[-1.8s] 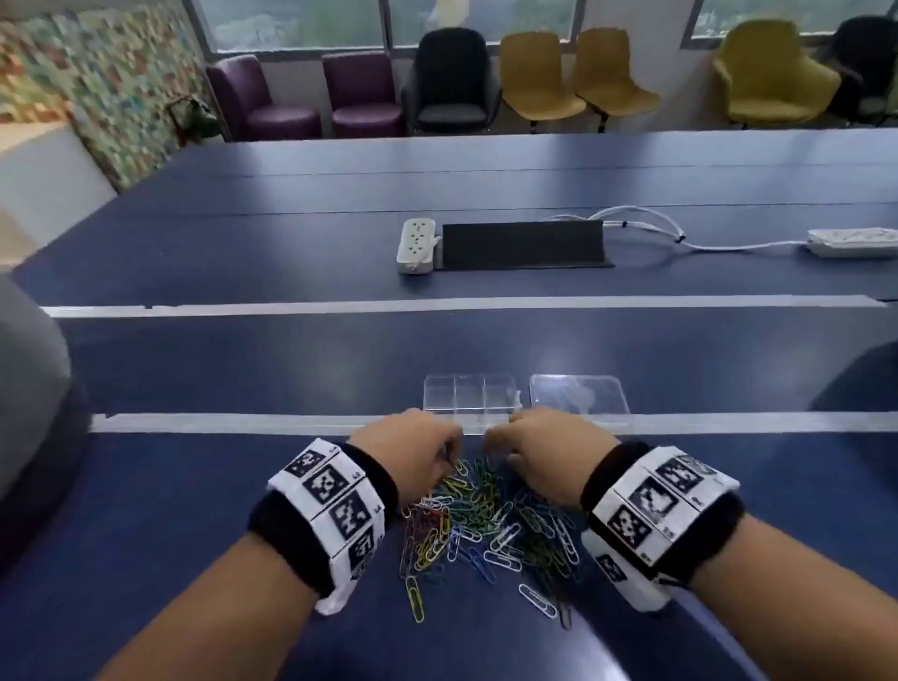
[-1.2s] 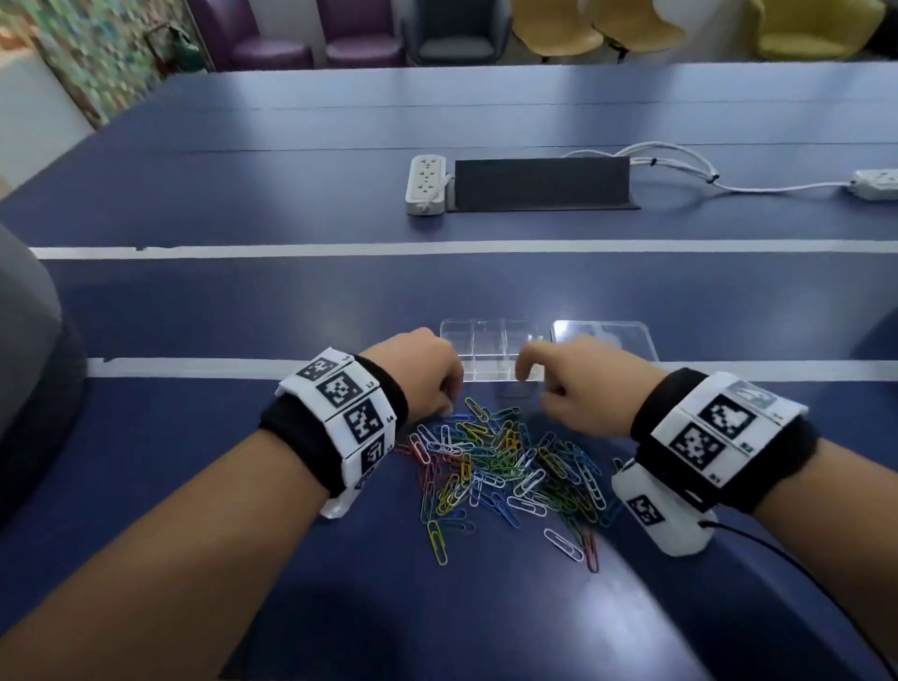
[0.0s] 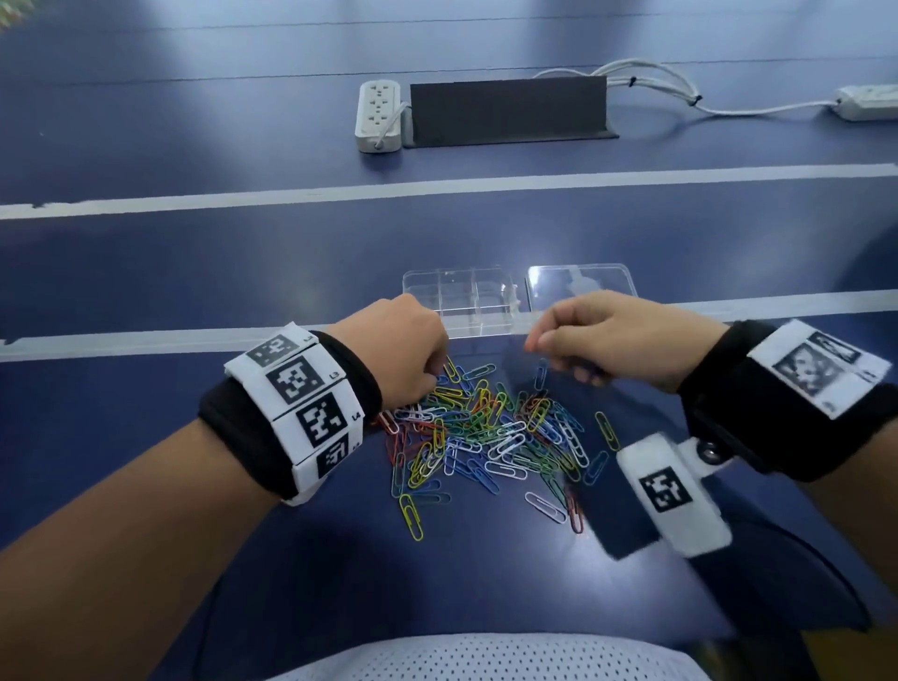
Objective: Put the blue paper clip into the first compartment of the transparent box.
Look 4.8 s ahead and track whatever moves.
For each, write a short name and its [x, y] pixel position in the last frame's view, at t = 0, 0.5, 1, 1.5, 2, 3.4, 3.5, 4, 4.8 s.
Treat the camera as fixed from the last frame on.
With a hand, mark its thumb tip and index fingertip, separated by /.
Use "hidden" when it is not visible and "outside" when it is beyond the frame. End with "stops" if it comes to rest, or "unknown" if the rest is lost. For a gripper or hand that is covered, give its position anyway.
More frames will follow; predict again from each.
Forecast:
bunch of blue paper clips: hidden hidden hidden [412, 387] hidden hidden [440, 350] [435, 330] [427, 298]
blue paper clip: [540, 375] [540, 375] [540, 375] [540, 375] [533, 369] [596, 372] [596, 371] [572, 349] hidden
left hand: [440, 366]/[442, 374] [431, 393]/[420, 390] [412, 369]/[429, 378] [424, 405]/[427, 407] [426, 372]/[437, 371] [455, 372]/[455, 373] [454, 367]/[451, 372] [465, 367]/[465, 376] [429, 296]/[443, 299]
right hand: [540, 344]/[533, 360] [548, 419]/[563, 417] [545, 389]/[534, 388] [535, 388]/[534, 393] [564, 343]/[542, 363] [611, 332]/[578, 338] [609, 348]/[586, 358] [559, 359]/[529, 368] [511, 333]/[479, 334]

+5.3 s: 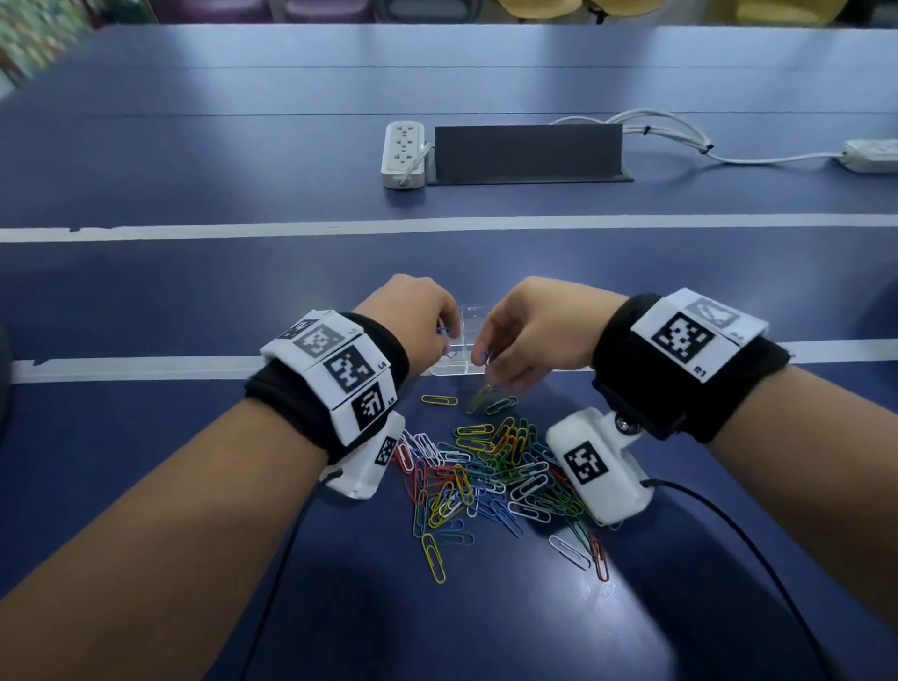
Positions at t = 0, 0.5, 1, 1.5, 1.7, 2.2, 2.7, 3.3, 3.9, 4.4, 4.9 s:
bunch of blue paper clips: [443, 330] [448, 351] stops
blue paper clip: hidden [454, 335] [448, 352] hidden hidden hidden hidden hidden hidden hidden hidden
left hand: [450, 333]/[460, 326] [433, 326]/[459, 293] [436, 339]/[440, 324] [426, 439]/[433, 431] [420, 459]/[433, 448] [411, 445]/[421, 446] [391, 430]/[423, 420] [389, 420]/[415, 428] [402, 421]/[400, 429] [426, 455]/[442, 471] [478, 536]/[479, 513]
right hand: [488, 380]/[479, 372] [464, 328]/[465, 335] [488, 321]/[463, 329] [463, 470]/[462, 456] [480, 458]/[475, 454] [460, 493]/[452, 483] [474, 448]/[467, 452] [494, 404]/[460, 404] [488, 415]/[481, 426] [502, 428]/[481, 428] [511, 457]/[488, 476]

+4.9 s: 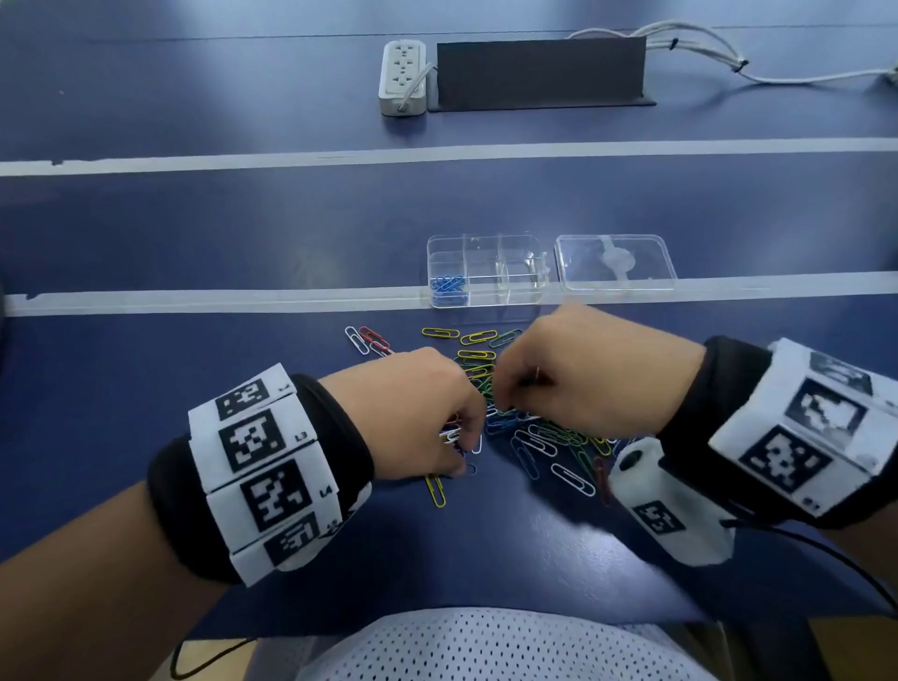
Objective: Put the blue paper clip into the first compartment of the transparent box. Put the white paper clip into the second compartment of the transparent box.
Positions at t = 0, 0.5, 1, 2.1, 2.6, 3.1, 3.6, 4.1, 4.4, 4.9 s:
left hand: [477, 463]/[478, 443] [467, 443]/[461, 445] [446, 348]/[473, 366] [422, 266]/[454, 204] [428, 288]/[444, 253] [433, 286]/[448, 247] [449, 300]/[448, 286] [534, 414]/[501, 402] [498, 384]/[494, 396] [504, 414]/[496, 400]
right hand: [512, 385]/[488, 405] [511, 400]/[516, 412] [521, 442]/[511, 446] [467, 256]/[449, 262] [463, 245]/[434, 250] [481, 248]/[436, 263] [508, 242]/[466, 257] [558, 389]/[562, 376] [564, 369]/[570, 375] [589, 357]/[565, 367]

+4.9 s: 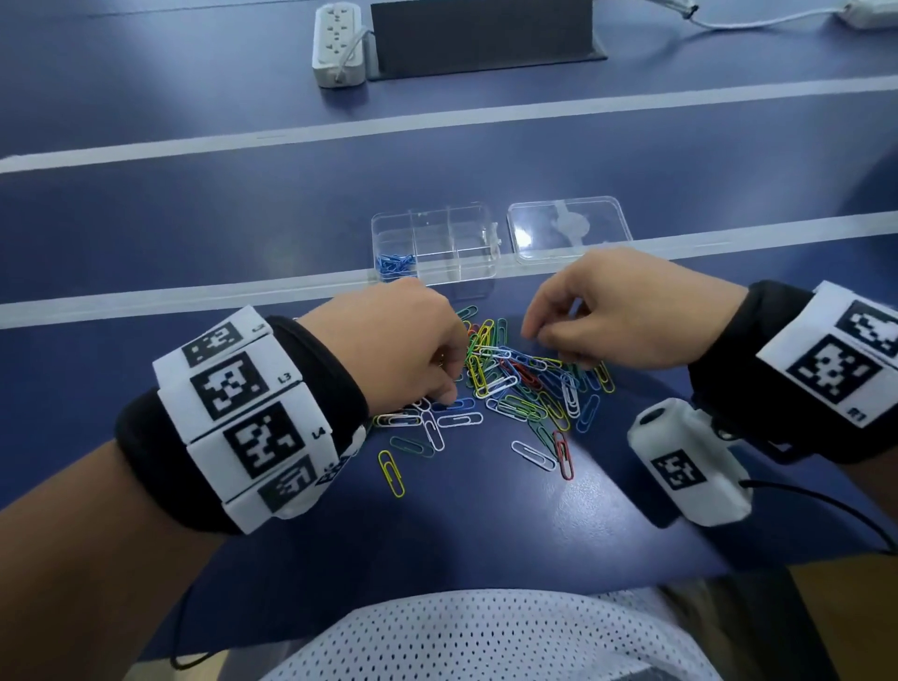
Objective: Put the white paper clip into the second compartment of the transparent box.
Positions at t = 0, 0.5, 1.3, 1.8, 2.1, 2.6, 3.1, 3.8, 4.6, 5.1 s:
bunch of blue paper clips: hidden hidden hidden [587, 344] hidden hidden hidden [635, 346] [630, 326] [441, 252]
left hand: [461, 395]/[452, 382] [457, 383]/[441, 393] [465, 360]/[460, 369] [453, 357]/[448, 358] [520, 327]/[537, 335] [546, 384]/[554, 375] [553, 368]/[553, 366] [537, 318]/[521, 318] [449, 243]/[474, 239] [395, 241]/[412, 223]
right hand: [544, 329]/[520, 342] [522, 340]/[508, 344] [553, 356]/[588, 363] [586, 356]/[584, 351] [594, 345]/[576, 363] [574, 423]/[588, 393] [632, 340]/[653, 345] [605, 353]/[609, 365] [602, 352]/[611, 359] [446, 235]/[440, 242]

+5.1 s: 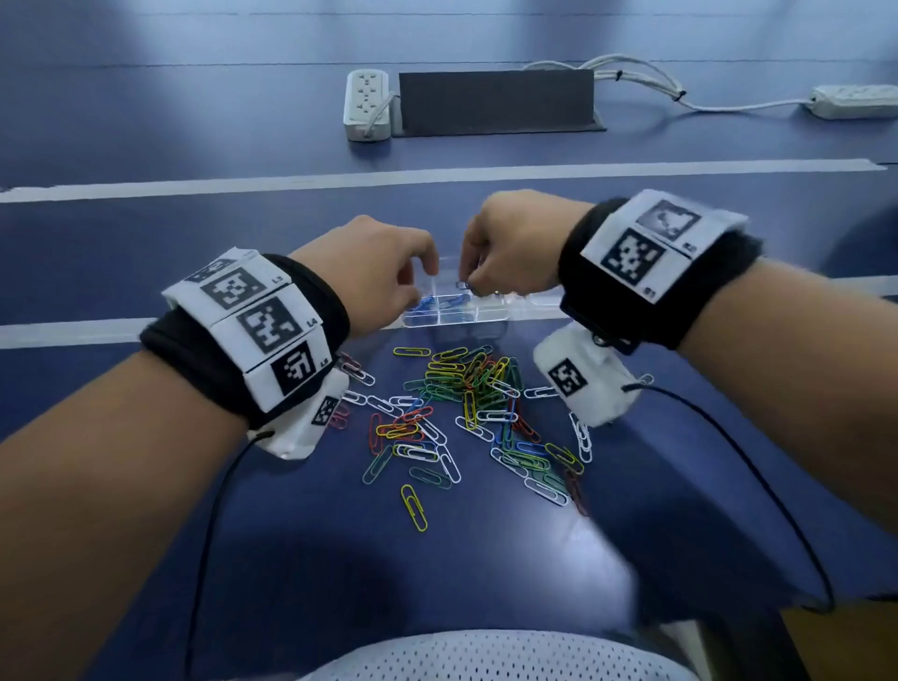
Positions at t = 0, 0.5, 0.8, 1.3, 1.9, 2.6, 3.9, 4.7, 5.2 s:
left hand: [421, 282]/[436, 266] [395, 310]/[401, 290] [414, 354]/[414, 355] [425, 393]/[405, 398] [407, 406]/[434, 422] [428, 435]/[425, 437] [445, 443]/[443, 439] [423, 426]/[421, 435] [471, 394]/[471, 422]
right hand: [469, 279]/[461, 285] [433, 286]/[435, 263] [460, 294]/[458, 299] [454, 406]/[441, 412] [510, 405]/[489, 415] [515, 369]/[505, 380] [481, 415]/[463, 415] [476, 421]/[503, 414] [542, 413]/[533, 437]

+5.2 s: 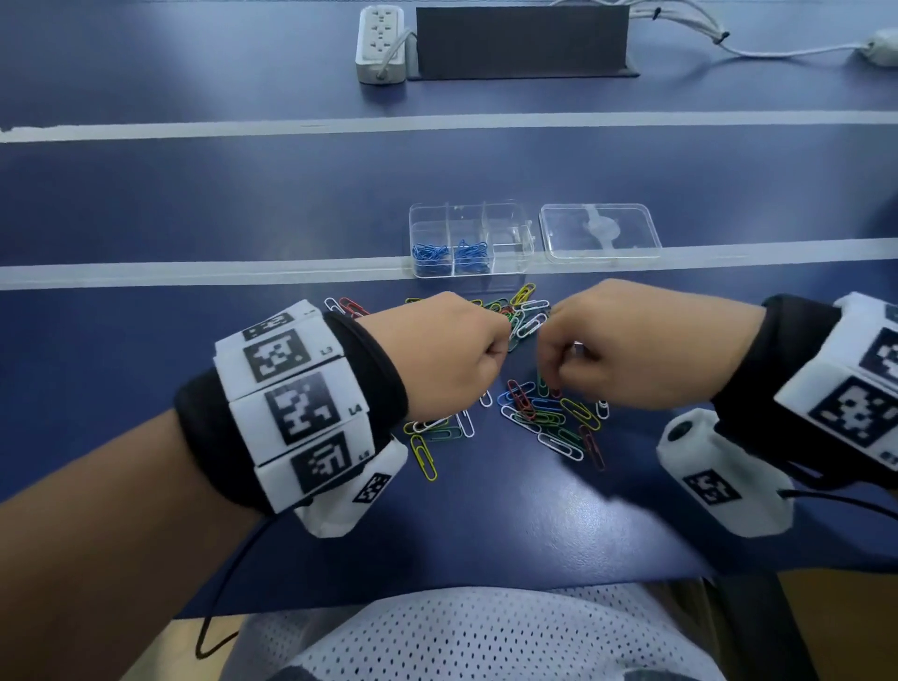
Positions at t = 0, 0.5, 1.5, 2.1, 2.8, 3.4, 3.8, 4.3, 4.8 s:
left hand: [485, 346]/[484, 373] [513, 377]/[520, 371] [523, 371]/[495, 368] [511, 387]/[497, 376] [474, 223]/[489, 228] [490, 224]/[507, 213] [529, 311]/[512, 309] [531, 299]/[525, 307] [556, 321]/[537, 316]
right hand: [559, 368]/[549, 392] [546, 375]/[556, 376] [550, 278]/[518, 284] [497, 211]/[471, 218] [541, 188]/[498, 192] [544, 242]/[516, 251] [530, 304]/[532, 309] [581, 313]/[558, 324] [574, 350]/[554, 345]

